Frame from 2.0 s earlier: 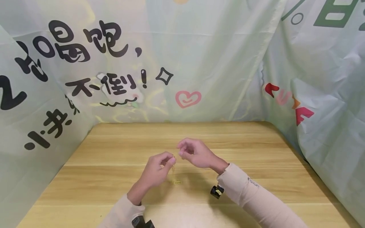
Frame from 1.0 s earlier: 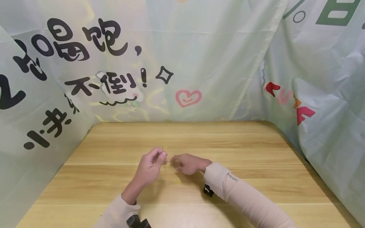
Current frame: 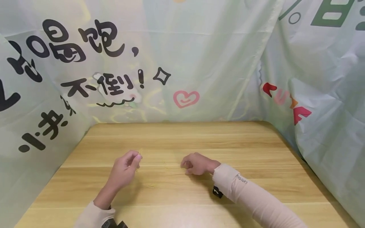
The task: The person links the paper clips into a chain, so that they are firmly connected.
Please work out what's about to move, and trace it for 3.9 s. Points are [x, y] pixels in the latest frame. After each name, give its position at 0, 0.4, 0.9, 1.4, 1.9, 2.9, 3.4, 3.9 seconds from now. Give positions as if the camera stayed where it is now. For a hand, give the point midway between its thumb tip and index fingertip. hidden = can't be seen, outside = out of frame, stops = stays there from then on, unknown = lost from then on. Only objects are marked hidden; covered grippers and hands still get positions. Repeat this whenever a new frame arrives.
yellow paper clip chain: [141, 175] [143, 176] [148, 182] [152, 182] [155, 179] [155, 182] stops
yellow paper clip: hidden hidden hidden hidden [187, 163] [187, 163] [186, 157] [185, 155]
left hand: [143, 159] [147, 160] [159, 162] [163, 162] [165, 163] [167, 163] stops
right hand: [186, 172] [186, 174] [194, 176] [197, 176] [189, 169] [188, 164] [189, 159] [191, 155]

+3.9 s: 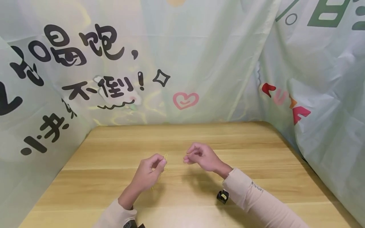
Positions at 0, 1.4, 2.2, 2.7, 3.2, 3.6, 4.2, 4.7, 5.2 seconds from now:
yellow paper clip chain: [156, 184] [156, 185] [158, 176] [159, 174] [159, 174] [158, 173] [157, 174] [160, 172] [160, 172]
yellow paper clip: [185, 156] [184, 150] [179, 154] [176, 155] [176, 157] [175, 158] [177, 157] [177, 155] [175, 154]
left hand: [169, 164] [172, 163] [174, 165] [175, 165] [174, 165] [173, 163] [172, 163] [175, 167] [176, 167]
right hand: [190, 156] [185, 153] [180, 156] [178, 158] [177, 159] [176, 161] [180, 158] [180, 153] [177, 154]

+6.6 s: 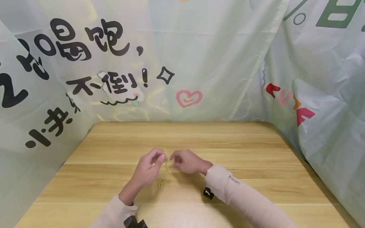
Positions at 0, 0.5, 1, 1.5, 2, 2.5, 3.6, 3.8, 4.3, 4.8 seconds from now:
right hand: [174, 163] [174, 173] [190, 174] [196, 173] [197, 172] [197, 173] [206, 172] [205, 172] [201, 171] [200, 169]

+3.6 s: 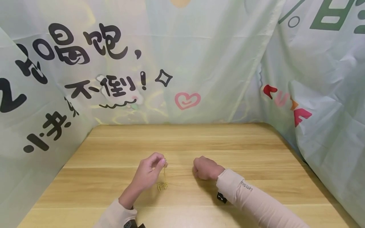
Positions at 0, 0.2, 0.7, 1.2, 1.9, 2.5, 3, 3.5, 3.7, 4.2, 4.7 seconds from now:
yellow paper clip: hidden hidden hidden hidden [187, 161] [186, 156] [184, 157] [183, 155] [181, 155] [180, 154] [177, 156]
left hand: [168, 162] [168, 163] [167, 162] [168, 162] [169, 162] [170, 162] [170, 162] [171, 162] [172, 162] [174, 164] [175, 164]
right hand: [205, 173] [204, 174] [200, 173] [199, 170] [189, 163] [185, 160] [185, 160] [183, 157] [182, 157] stops

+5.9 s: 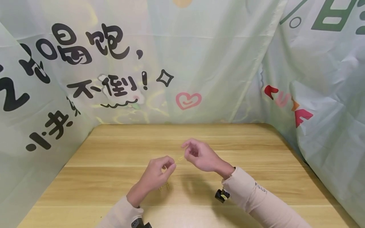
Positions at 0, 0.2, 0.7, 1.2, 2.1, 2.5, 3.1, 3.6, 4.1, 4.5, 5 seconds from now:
yellow paper clip chain: [165, 182] [165, 182] [165, 179] [171, 176] [168, 177] [161, 174] stops
yellow paper clip: [182, 154] [182, 151] [180, 151] [179, 152] [171, 156] [158, 156] [157, 152] [158, 152] stops
left hand: [178, 167] [179, 167] [180, 166] [181, 163] [171, 163] [162, 161] [161, 159] [161, 159] stops
right hand: [186, 152] [185, 151] [183, 151] [181, 152] [178, 152] [174, 161] [166, 170] [175, 174] [185, 171] [192, 171] [192, 174]

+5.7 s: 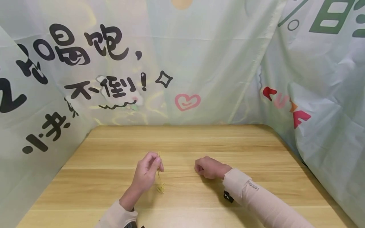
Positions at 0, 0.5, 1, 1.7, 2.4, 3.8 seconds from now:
yellow paper clip chain: [160, 177] [159, 177] [160, 177] [161, 177] [161, 184] [162, 185]
yellow paper clip: [159, 155] [158, 155] [159, 155] [162, 154] [171, 156] [177, 159]
yellow paper clip: hidden hidden [193, 162] [192, 157] [189, 154] [181, 156]
left hand: [162, 162] [162, 162] [163, 162] [165, 161] [174, 162] [179, 163]
right hand: [202, 173] [197, 167] [196, 164] [193, 160] [189, 156] [182, 159]

